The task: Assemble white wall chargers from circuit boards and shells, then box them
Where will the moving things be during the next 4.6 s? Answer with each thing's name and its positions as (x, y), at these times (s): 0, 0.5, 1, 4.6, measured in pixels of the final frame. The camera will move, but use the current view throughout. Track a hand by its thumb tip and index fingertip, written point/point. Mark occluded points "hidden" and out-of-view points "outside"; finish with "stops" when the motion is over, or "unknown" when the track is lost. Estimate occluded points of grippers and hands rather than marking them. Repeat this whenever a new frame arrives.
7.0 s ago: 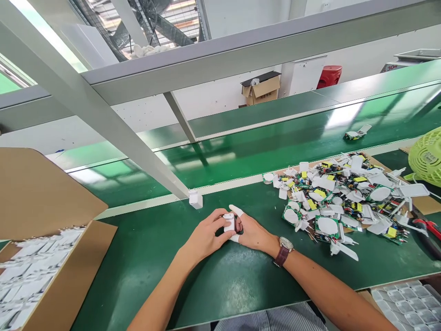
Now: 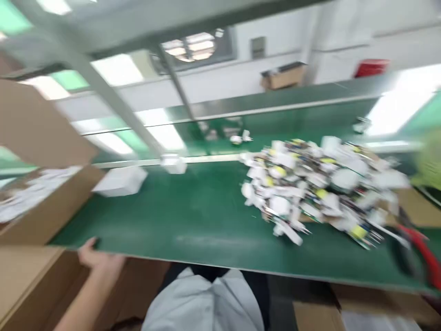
bunch of white charger shells: (121, 181) (121, 181) (113, 192) (109, 188)
bunch of white charger shells: (262, 268) (158, 199) (142, 187) (148, 184)

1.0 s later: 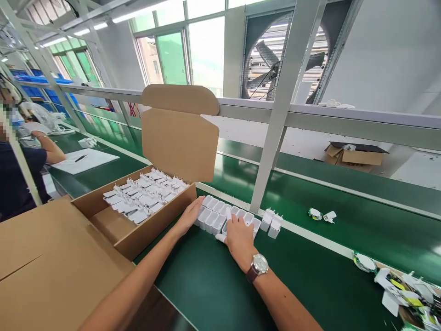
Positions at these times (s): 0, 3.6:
left hand: (202, 196)/(207, 198) (175, 277)/(190, 262)
right hand: (224, 235)/(227, 226) outside

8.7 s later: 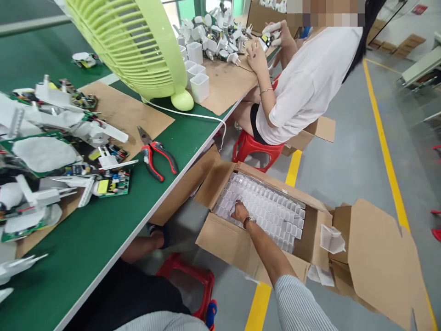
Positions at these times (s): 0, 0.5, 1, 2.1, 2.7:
bunch of white charger shells: (236, 210) (146, 318) hidden hidden hidden
right hand: (229, 205)/(232, 199) (156, 330)/(151, 294) unknown

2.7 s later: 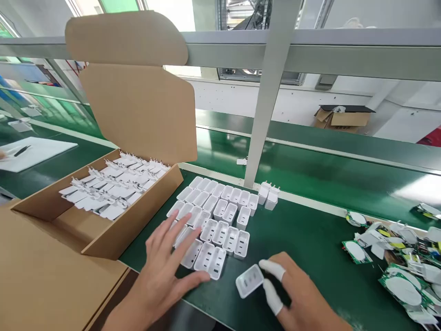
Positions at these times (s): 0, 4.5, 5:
white charger shell: (249, 280) (288, 217) (335, 227)
left hand: (208, 269)/(204, 229) (313, 262)/(298, 236) (365, 250)/(361, 230)

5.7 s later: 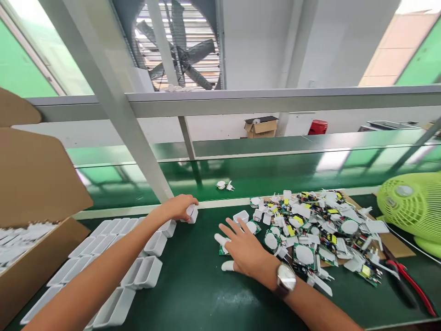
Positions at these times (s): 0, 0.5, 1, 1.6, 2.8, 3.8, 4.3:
white charger shell: (241, 218) (241, 218) (241, 218) (250, 216) (199, 258) (209, 257) (209, 257)
circuit board with white plug cap: (225, 186) (219, 181) (227, 177) (270, 207) (209, 255) (215, 235) (219, 225)
green circuit board with white pad: (225, 246) (240, 243) (271, 234) (272, 236) hidden hidden hidden
left hand: (194, 223)/(199, 206) (213, 198)/(218, 187) (225, 181)/(223, 179) (264, 214)/(277, 205) (198, 270)/(203, 241) (209, 297)/(211, 240) (218, 285)/(217, 240)
right hand: (225, 265)/(221, 242) (241, 249)/(242, 242) (292, 224)/(287, 224) (333, 246)/(315, 236) (236, 257)/(222, 239) (230, 246)/(229, 225) (232, 239)/(231, 220)

